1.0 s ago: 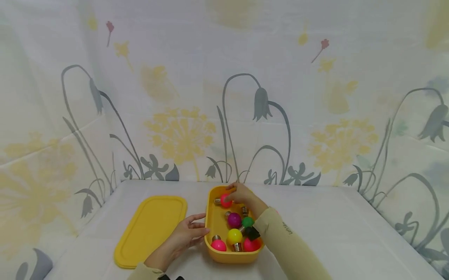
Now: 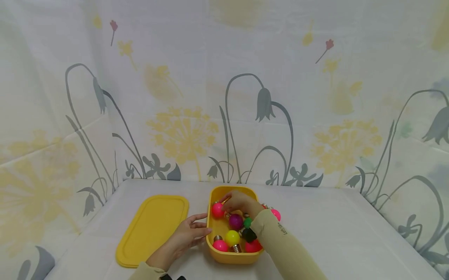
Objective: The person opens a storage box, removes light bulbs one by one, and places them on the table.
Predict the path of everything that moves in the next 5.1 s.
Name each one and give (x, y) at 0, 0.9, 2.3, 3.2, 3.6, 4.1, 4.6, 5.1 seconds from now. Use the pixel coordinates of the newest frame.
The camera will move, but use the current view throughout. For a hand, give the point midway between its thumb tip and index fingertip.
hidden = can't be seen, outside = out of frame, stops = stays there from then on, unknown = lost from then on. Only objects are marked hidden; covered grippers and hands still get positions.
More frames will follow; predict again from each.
pink light bulb: (219, 209) (218, 208) (239, 202) (261, 205) (270, 210) (280, 213) (288, 219) (287, 223)
right hand: (222, 207) (220, 207) (241, 202) (263, 205) (272, 209) (281, 213) (289, 218) (290, 221)

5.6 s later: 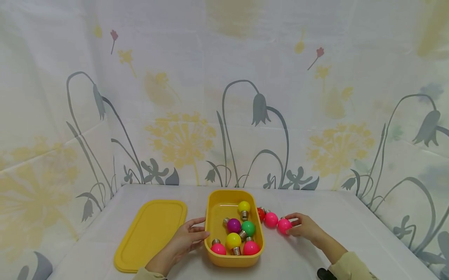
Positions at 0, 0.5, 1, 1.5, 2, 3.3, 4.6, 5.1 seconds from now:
yellow light bulb: (244, 208) (244, 208) (244, 208) (244, 208) (244, 208) (244, 208) (232, 213) (235, 215)
right hand: (287, 225) (292, 222) (290, 215) (285, 211) (276, 207) (247, 192) (231, 198) (231, 212)

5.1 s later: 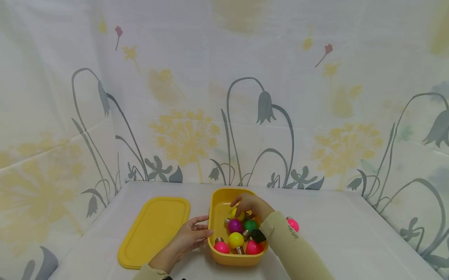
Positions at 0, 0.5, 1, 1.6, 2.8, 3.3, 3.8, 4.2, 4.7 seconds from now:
yellow light bulb: (239, 214) (237, 210) (239, 208) (253, 208) (284, 212) (293, 214) (303, 216) (308, 220) (305, 223)
right hand: (234, 210) (233, 206) (236, 204) (249, 204) (280, 208) (289, 210) (300, 210) (304, 214) (302, 218)

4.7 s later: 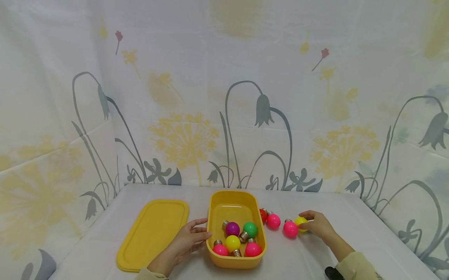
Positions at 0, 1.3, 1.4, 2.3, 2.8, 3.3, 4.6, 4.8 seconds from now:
yellow light bulb: (302, 224) (307, 217) stops
right hand: (300, 220) (289, 211) (286, 211) (269, 205) (259, 201) (248, 199) (226, 215) (227, 220)

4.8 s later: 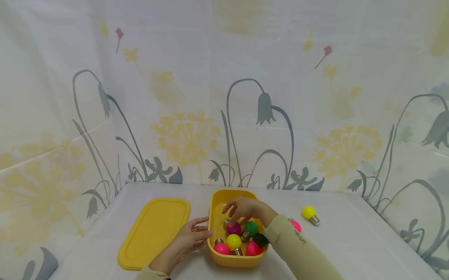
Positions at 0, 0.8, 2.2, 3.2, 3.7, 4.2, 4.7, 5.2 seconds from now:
purple light bulb: (234, 228) (229, 228) (235, 212) (249, 211) (258, 214) (268, 216) (275, 221) (284, 223)
right hand: (228, 219) (230, 227) (235, 211) (250, 210) (258, 212) (267, 214) (275, 220) (283, 222)

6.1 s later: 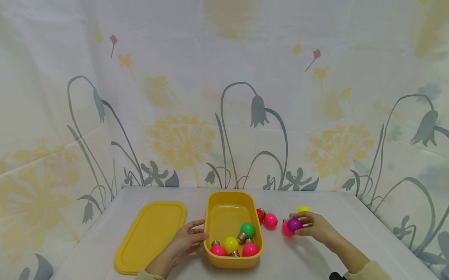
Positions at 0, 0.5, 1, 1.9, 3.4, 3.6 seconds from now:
purple light bulb: (295, 226) (303, 227) stops
right hand: (295, 224) (304, 225) (304, 228) (311, 220) (288, 209) (285, 208)

